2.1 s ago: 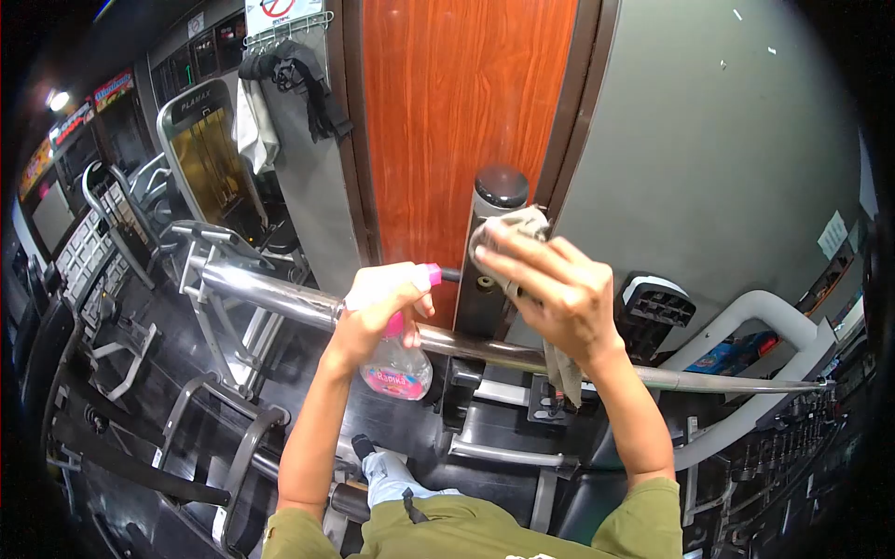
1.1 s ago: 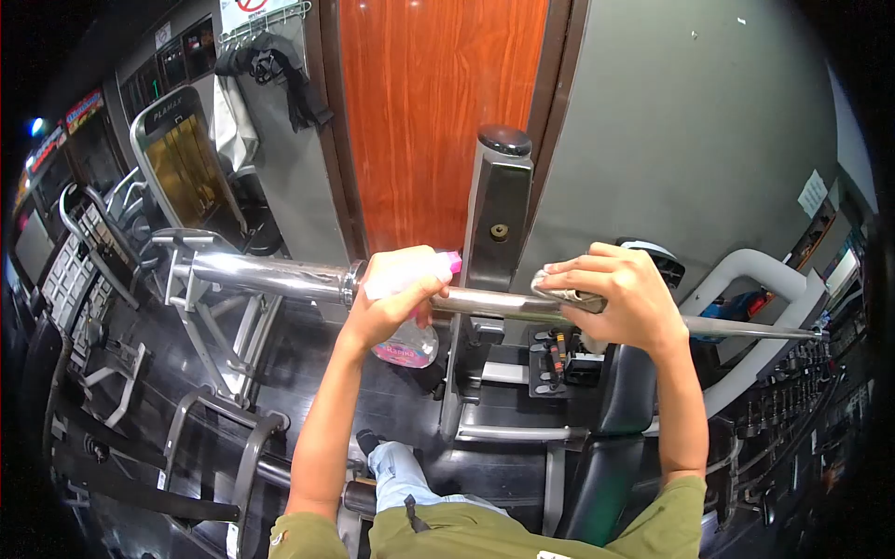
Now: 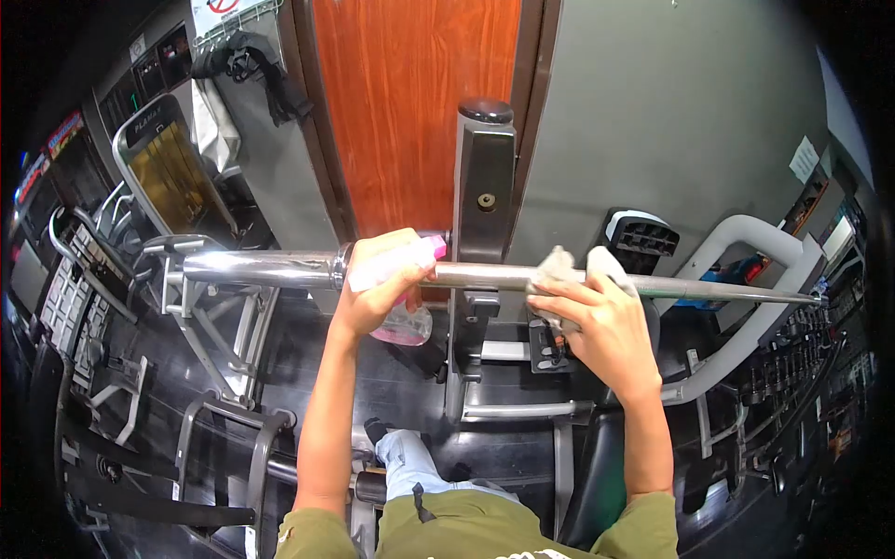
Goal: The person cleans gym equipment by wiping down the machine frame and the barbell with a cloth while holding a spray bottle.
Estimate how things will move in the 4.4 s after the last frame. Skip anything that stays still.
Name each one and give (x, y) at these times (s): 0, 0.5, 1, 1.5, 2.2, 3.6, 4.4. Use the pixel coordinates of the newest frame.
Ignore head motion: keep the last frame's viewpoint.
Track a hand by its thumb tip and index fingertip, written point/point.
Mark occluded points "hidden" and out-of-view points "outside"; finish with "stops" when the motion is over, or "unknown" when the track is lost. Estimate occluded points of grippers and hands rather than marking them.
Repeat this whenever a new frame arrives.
clear spray bottle with pink nozzle: (404, 307) (411, 360) (426, 368) (401, 381) (398, 400) (433, 387) (438, 367)
beige cleaning cloth: (566, 277) (509, 366) (523, 375) (487, 331) (481, 352) (507, 337) (488, 331)
left hand: (426, 262)/(430, 270) (435, 341)/(429, 345) (461, 349)/(450, 343) (427, 366)/(419, 365) (418, 380)/(414, 390) (454, 370)/(449, 376) (460, 346)/(456, 343)
right hand: (568, 316)/(537, 296) (514, 336)/(527, 316) (534, 372)/(523, 336) (487, 334)/(473, 318) (490, 363)/(472, 352) (518, 317)/(515, 301) (478, 329)/(494, 306)

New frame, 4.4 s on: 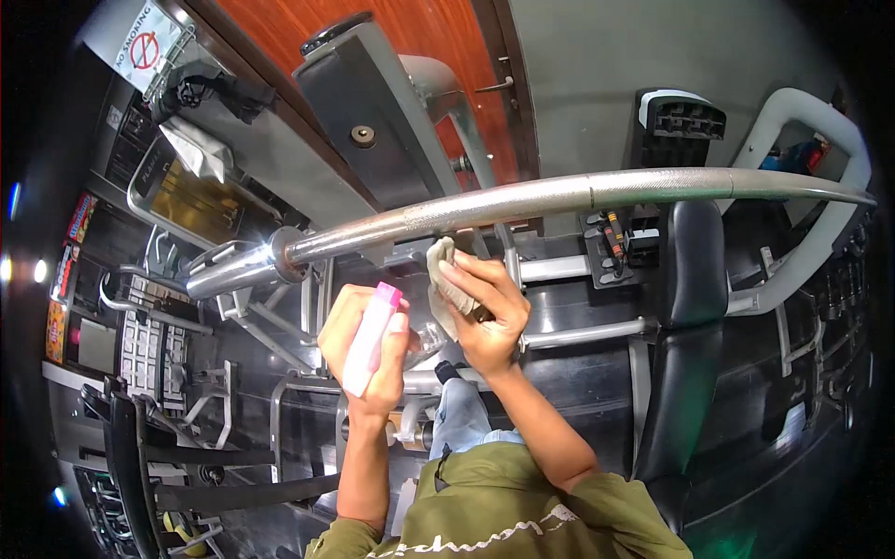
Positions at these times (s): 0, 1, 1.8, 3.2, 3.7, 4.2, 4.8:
clear spray bottle with pink nozzle: (380, 342) (431, 354) (455, 372) (321, 272) (328, 258) (323, 287) (485, 244)
beige cleaning cloth: (450, 282) (501, 318) (495, 322) (404, 59) (467, 168) (397, 62) (409, 106)
left hand: (402, 314)/(401, 309) (451, 331)/(450, 334) (451, 330)/(457, 330) (296, 190)/(342, 198) (326, 211)/(365, 221) (300, 225)/(339, 233) (436, 170)/(451, 188)
right hand: (442, 281)/(448, 252) (497, 305)/(498, 290) (495, 315)/(496, 302) (396, 73)/(367, 41) (488, 187)/(468, 199) (411, 94)/(377, 71) (426, 127)/(415, 117)

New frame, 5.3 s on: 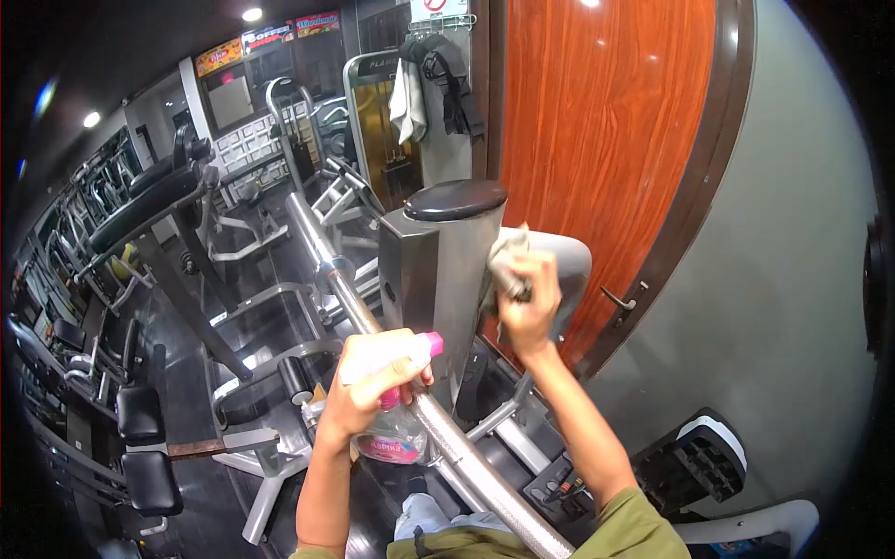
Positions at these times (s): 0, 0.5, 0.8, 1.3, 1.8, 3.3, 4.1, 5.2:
clear spray bottle with pink nozzle: (392, 416) (429, 339) (429, 327) (492, 339) (484, 359) (504, 343) (356, 444) (373, 456)
beige cleaning cloth: (509, 266) (522, 318) (543, 330) (552, 310) (515, 307) (521, 308) (469, 342) (440, 346)
left hand: (420, 354)/(426, 372) (504, 289)/(471, 299) (512, 291)/(471, 276) (549, 240)/(534, 268) (507, 300)/(503, 312) (519, 296)/(518, 294) (362, 377)/(375, 383) (357, 412)/(376, 417)
right hand: (499, 275)/(503, 258) (524, 293)/(532, 282) (552, 299)/(560, 286) (554, 298)/(569, 266) (519, 301)/(529, 271) (525, 304)/(535, 272) (475, 346)/(467, 323) (442, 352)/(434, 329)

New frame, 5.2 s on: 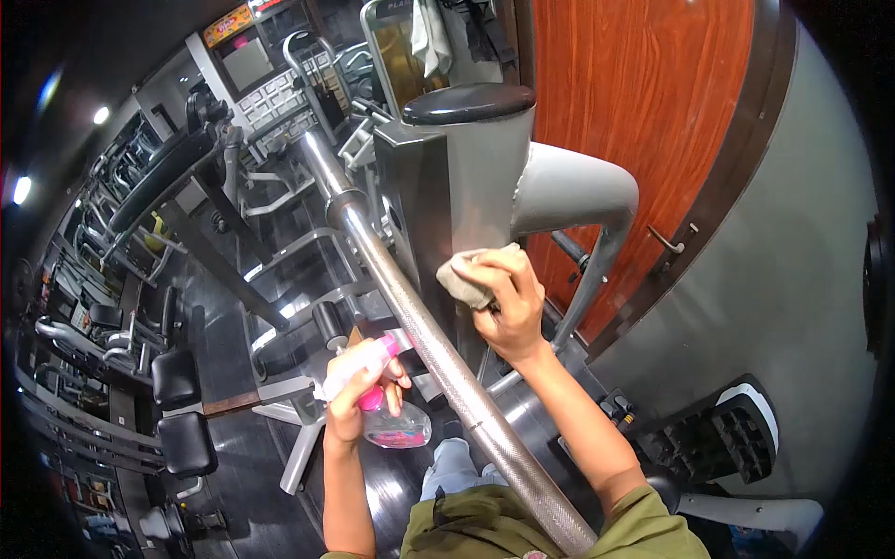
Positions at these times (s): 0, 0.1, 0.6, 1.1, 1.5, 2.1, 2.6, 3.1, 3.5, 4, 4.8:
clear spray bottle with pink nozzle: (387, 411) (389, 413) (361, 433) (325, 424) (290, 435) (333, 441) (358, 428) (348, 434) (345, 437) (344, 418) (345, 382)
beige cleaning cloth: (466, 282) (458, 289) (489, 264) (370, 353) (420, 411) (453, 363) (463, 368) (440, 376) (435, 387) (418, 436) (454, 403)
left hand: (369, 361)/(393, 365) (371, 364)/(394, 367) (352, 386)/(372, 385) (333, 384)/(350, 387) (296, 395)/(313, 400) (340, 403)/(355, 406) (365, 394)/(376, 401) (351, 397)/(364, 403) (345, 399)/(360, 407) (365, 389)/(377, 395) (353, 340)/(382, 334)
right hand: (469, 289)/(458, 262) (464, 300)/(449, 274) (495, 268)/(470, 230) (319, 329)/(310, 312) (323, 380)/(327, 365) (448, 345)/(465, 341) (459, 360)/(471, 355) (445, 368)/(457, 364) (447, 365)/(463, 362) (430, 419)/(441, 403) (434, 334)/(462, 314)

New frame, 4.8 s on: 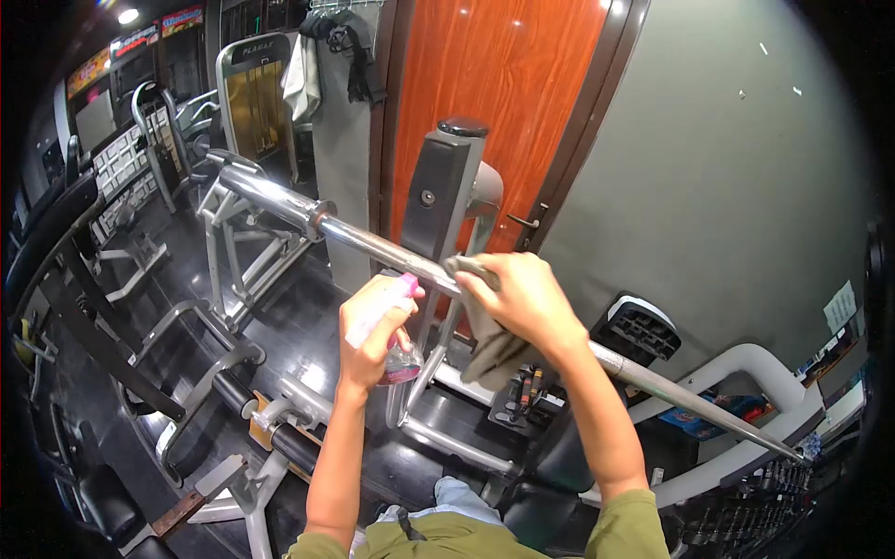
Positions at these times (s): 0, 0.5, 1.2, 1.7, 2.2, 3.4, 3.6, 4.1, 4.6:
clear spray bottle with pink nozzle: (397, 349) (387, 333) (391, 309) (395, 312) (391, 312) (402, 333) (413, 348) (473, 344) (477, 329)
beige cleaning cloth: (487, 324) (498, 320) (463, 329) (525, 324) (517, 355) (491, 308) (487, 327) (539, 348) (585, 346)
left hand: (404, 301)/(417, 294) (404, 290)/(418, 283) (411, 296)/(418, 288) (414, 298)/(420, 288) (410, 295)/(417, 292) (386, 295)/(405, 287) (399, 305)/(413, 303) (487, 292)/(498, 286) (515, 285)/(512, 298)
right hand: (462, 276)/(465, 264) (453, 266)/(453, 258) (458, 295)/(429, 272) (501, 298)/(497, 277) (501, 280)/(512, 283) (483, 330)/(467, 304) (495, 330)/(494, 295) (499, 281)/(508, 286) (583, 349)/(579, 322)

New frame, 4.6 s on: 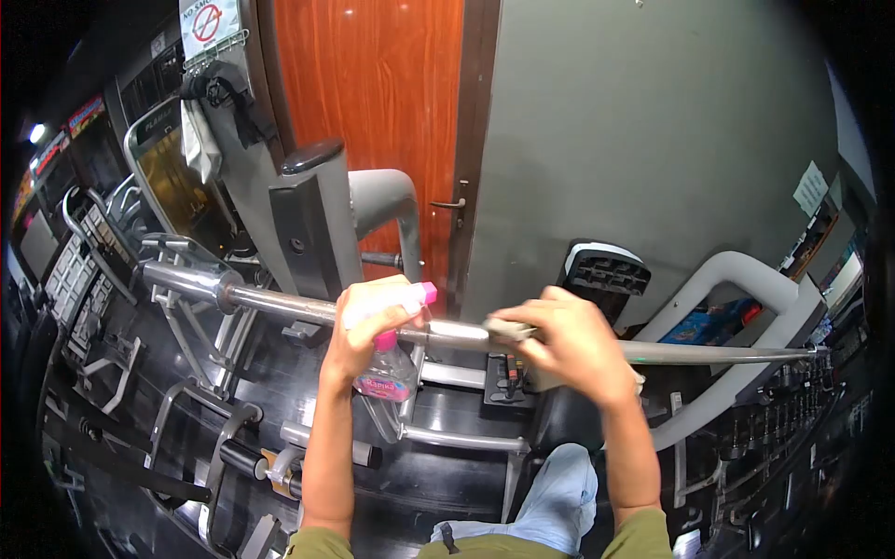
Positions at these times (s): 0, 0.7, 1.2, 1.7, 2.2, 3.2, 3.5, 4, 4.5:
clear spray bottle with pink nozzle: (385, 361) (379, 358) (389, 360) (383, 360) (386, 365) (441, 371) (446, 370) (444, 378) (475, 379)
beige cleaning cloth: (515, 337) (519, 360) (524, 389) (417, 392) (468, 383) (536, 356) (601, 346) (573, 386) (547, 368)
left hand: (405, 305)/(416, 314) (405, 298)/(414, 310) (412, 303)/(417, 312) (405, 300)/(409, 312) (407, 297)/(410, 314) (474, 296)/(473, 314) (476, 311)/(471, 322) (479, 324)/(472, 328) (525, 313)/(528, 316)
right hand: (514, 341)/(501, 313) (492, 362)/(468, 336) (523, 377)/(540, 360) (454, 349)/(438, 339) (506, 352)/(482, 341) (537, 340)/(524, 317) (601, 354)/(593, 328) (595, 382)/(583, 355) (549, 381)/(543, 352)

